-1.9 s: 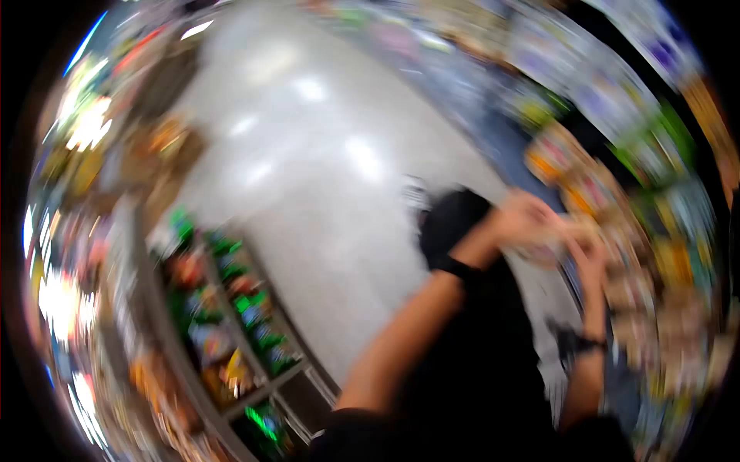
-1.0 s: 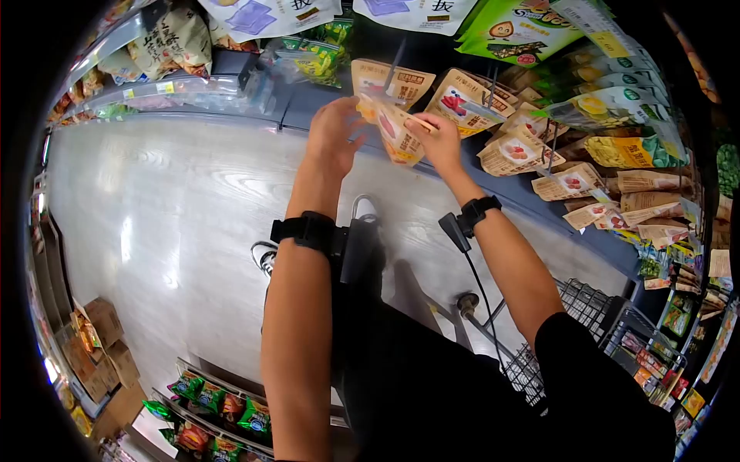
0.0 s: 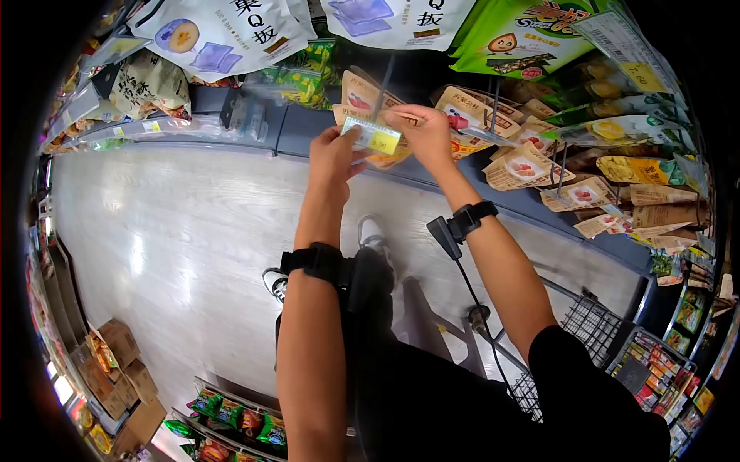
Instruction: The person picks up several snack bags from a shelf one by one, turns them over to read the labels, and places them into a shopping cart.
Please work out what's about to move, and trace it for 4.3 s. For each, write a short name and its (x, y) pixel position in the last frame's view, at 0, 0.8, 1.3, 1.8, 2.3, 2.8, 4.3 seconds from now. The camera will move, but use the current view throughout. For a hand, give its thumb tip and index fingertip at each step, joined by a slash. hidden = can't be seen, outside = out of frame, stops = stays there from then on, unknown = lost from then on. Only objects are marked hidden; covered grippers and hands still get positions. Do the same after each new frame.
kraft blueberry hawthorn snack pouch: (468, 122) (468, 122) (468, 122) (457, 125) (458, 143) (457, 153) (620, 417)
left hand: (358, 125)/(358, 128) (360, 129)/(338, 117) (358, 119)/(334, 104) (352, 90)/(340, 79) (390, 80)/(387, 69) (426, 95)/(432, 85) unknown
right hand: (390, 118)/(391, 112) (472, 149)/(485, 145) (497, 124)/(519, 92) (494, 124)/(495, 117) (502, 143)/(499, 134) (497, 151)/(497, 148) (648, 453)/(646, 454)

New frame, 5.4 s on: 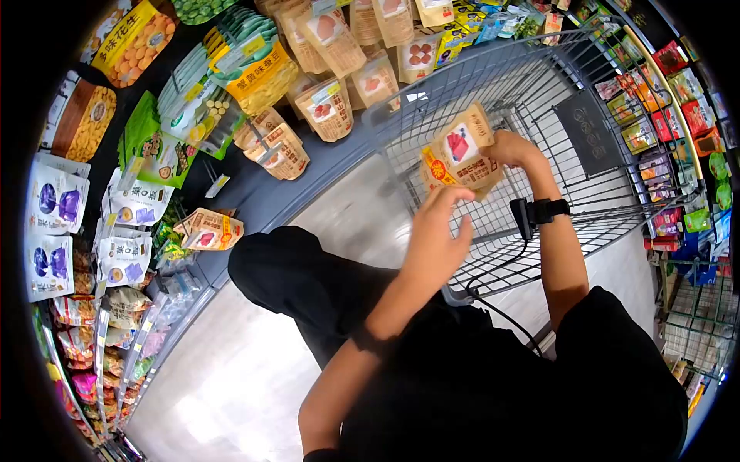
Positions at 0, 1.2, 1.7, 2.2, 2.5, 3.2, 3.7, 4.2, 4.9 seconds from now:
kraft blueberry hawthorn snack pouch: (458, 152) (392, 94) (393, 107) (393, 111) (409, 114) (377, 114) (354, 115) (344, 119) (357, 130)
kraft blueberry hawthorn snack pouch: hidden (449, 168) (474, 155) (469, 149) (414, 107) hidden hidden (369, 32) (376, 36)
kraft blueberry hawthorn snack pouch: hidden (464, 148) (488, 139) (483, 131) (444, 128) (445, 123) (432, 103) (443, 108) (458, 111)
left hand: (473, 216)/(470, 193) (441, 148)/(429, 124) (418, 142)/(421, 124) (429, 151)/(425, 126) (462, 174)/(431, 121) (424, 152)/(431, 142) (405, 149)/(428, 140) (404, 156)/(417, 139) (421, 160)/(414, 138)
right hand: (482, 151)/(493, 154) (499, 36)/(494, 61) (517, 35)/(517, 56) (488, 39)/(473, 57) (443, 38)/(409, 51) (402, 55)/(383, 65) (478, 109)/(494, 62) (467, 146)/(461, 117) (494, 148)/(486, 119)

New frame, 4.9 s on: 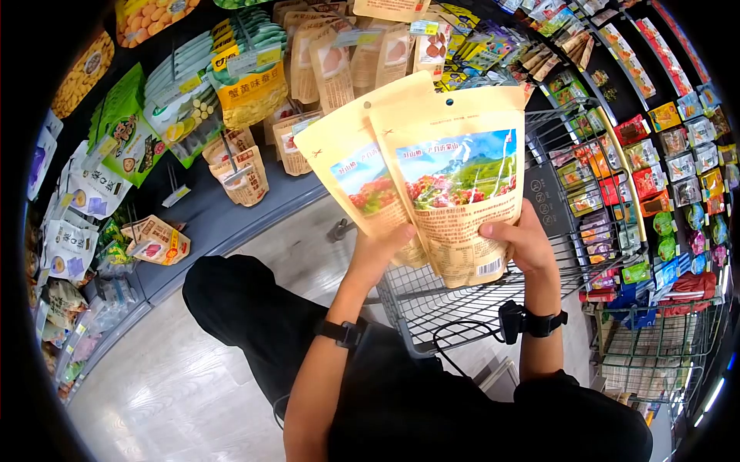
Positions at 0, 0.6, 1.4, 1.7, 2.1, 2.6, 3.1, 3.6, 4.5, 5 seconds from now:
kraft blueberry hawthorn snack pouch: (350, 179) (336, 175) (366, 116) (351, 116) (355, 117) (355, 115) (354, 106) (354, 120) (353, 124) (352, 126)
kraft blueberry hawthorn snack pouch: (399, 92) (375, 135) (378, 130) (363, 125) (368, 123) (375, 120) (381, 118) (369, 197) (363, 208) (360, 214)
kraft blueberry hawthorn snack pouch: (457, 185) (460, 203) (418, 207) (412, 208) (413, 204) (400, 191) (414, 213) (424, 242) (424, 246) (424, 249)
left hand: (409, 222)/(402, 198) (401, 220)/(398, 197) (417, 215)/(414, 197) (412, 214)/(407, 188) (415, 213)/(403, 184) (410, 203)/(406, 187) (403, 205)/(410, 190) (411, 248)/(388, 204) unknown
right hand: (484, 225)/(478, 195) (490, 240)/(481, 209) (460, 214)/(471, 213) (455, 222)/(467, 219) (471, 218)/(481, 213) (434, 253)/(448, 201) (401, 285)/(404, 234) (433, 267)/(462, 200) unknown

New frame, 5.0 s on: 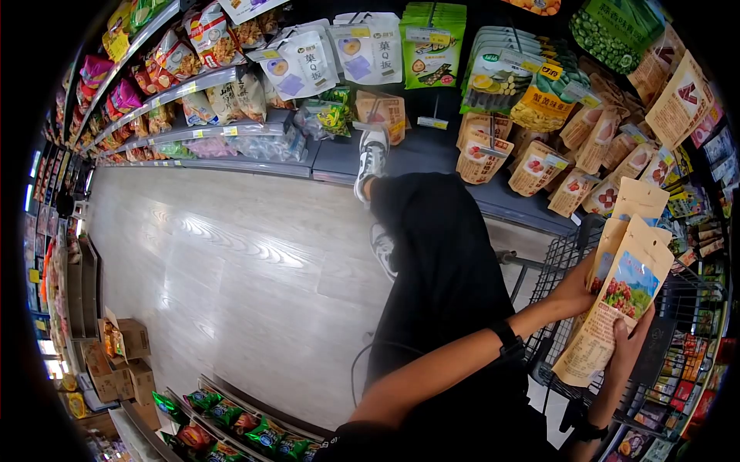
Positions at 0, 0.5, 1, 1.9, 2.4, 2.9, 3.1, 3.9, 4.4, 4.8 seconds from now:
kraft blueberry hawthorn snack pouch: (639, 196) (610, 183) (477, 130) (356, 168) (371, 163) (405, 132) (387, 149) (393, 139) (421, 131) (427, 128)
kraft blueberry hawthorn snack pouch: (608, 248) (590, 243) (511, 198) (340, 235) (349, 229) (378, 209) (361, 208) (375, 187) (408, 175) (416, 174)
kraft blueberry hawthorn snack pouch: (616, 300) (607, 295) (571, 237) (314, 47) (395, 92) (440, 125) (434, 136) (461, 142) (462, 118) (463, 113)
left hand: (613, 297)/(611, 251) (598, 285)/(594, 240) (522, 225)/(512, 205) (311, 223)/(341, 200) (330, 212)/(365, 190) (338, 192)/(374, 174) (331, 188)/(367, 170) (360, 161)/(386, 147) (380, 157)/(401, 146) (392, 155)/(412, 144)
right hand: (621, 316)/(645, 293) (622, 292)/(629, 269) (611, 243)/(620, 219) (405, 217)/(387, 185) (401, 220)/(409, 170) (431, 196)/(433, 181) (447, 207)/(429, 194) (472, 194)/(472, 192) (462, 174)/(463, 170) (461, 168)/(460, 164)

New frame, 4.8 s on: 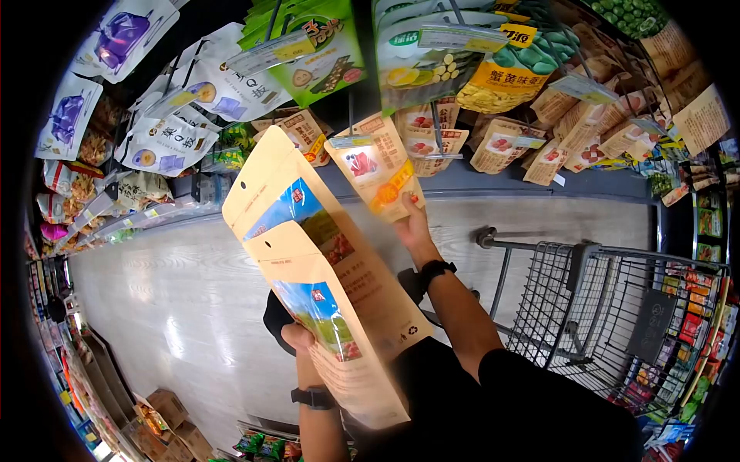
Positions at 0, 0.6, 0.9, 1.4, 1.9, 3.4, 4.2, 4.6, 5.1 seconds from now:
kraft blueberry hawthorn snack pouch: (324, 225) (320, 229) (317, 235) (274, 196) (236, 241) (268, 230) (263, 291) (270, 264) (281, 246)
kraft blueberry hawthorn snack pouch: (327, 323) (327, 323) (323, 325) (333, 307) (332, 296) (306, 322) (413, 223) (374, 181) (373, 169)
kraft blueberry hawthorn snack pouch: (376, 167) (372, 172) (372, 167) (348, 114) stops
left hand: (287, 311)/(310, 266) (288, 314)/(310, 266) (288, 319)/(309, 267) (297, 330)/(316, 273) (318, 315)/(337, 289) (304, 290)/(323, 270) (268, 317)/(291, 284) (273, 293)/(297, 263) (281, 276)/(305, 250)
right hand: (405, 190)/(403, 178) (400, 192)/(399, 180) (401, 188)/(399, 178) (397, 190)/(395, 190) (402, 211)/(399, 226) (352, 342)/(366, 293) (430, 236)/(437, 223) (393, 211)/(401, 200) (394, 197)/(401, 185)

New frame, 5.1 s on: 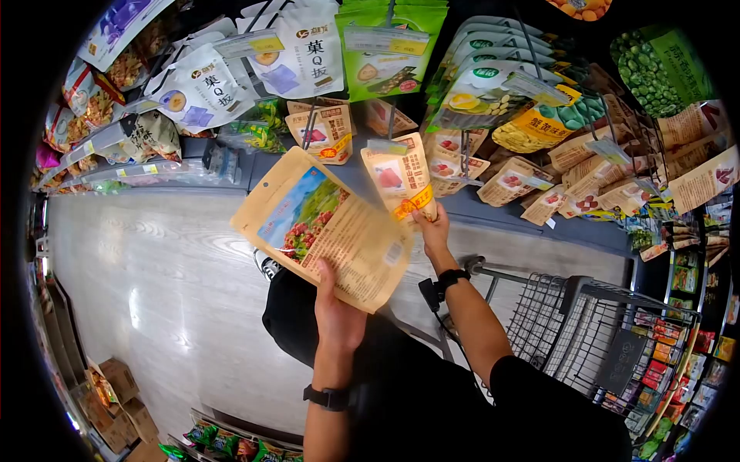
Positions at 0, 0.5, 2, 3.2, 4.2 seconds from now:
kraft blueberry hawthorn snack pouch: (324, 228) (328, 221) (352, 253) (311, 333) (389, 175)
kraft blueberry hawthorn snack pouch: (400, 178) (401, 170) hidden hidden (381, 132)
left hand: (321, 258)/(345, 238) (325, 255)/(345, 238) (348, 284)/(329, 266) (298, 381)/(310, 344) (341, 279)/(344, 264)
right hand: (415, 208)/(422, 199) (416, 198)/(423, 186) (415, 227)/(394, 223) (301, 257)/(298, 204) (396, 157)/(397, 153)

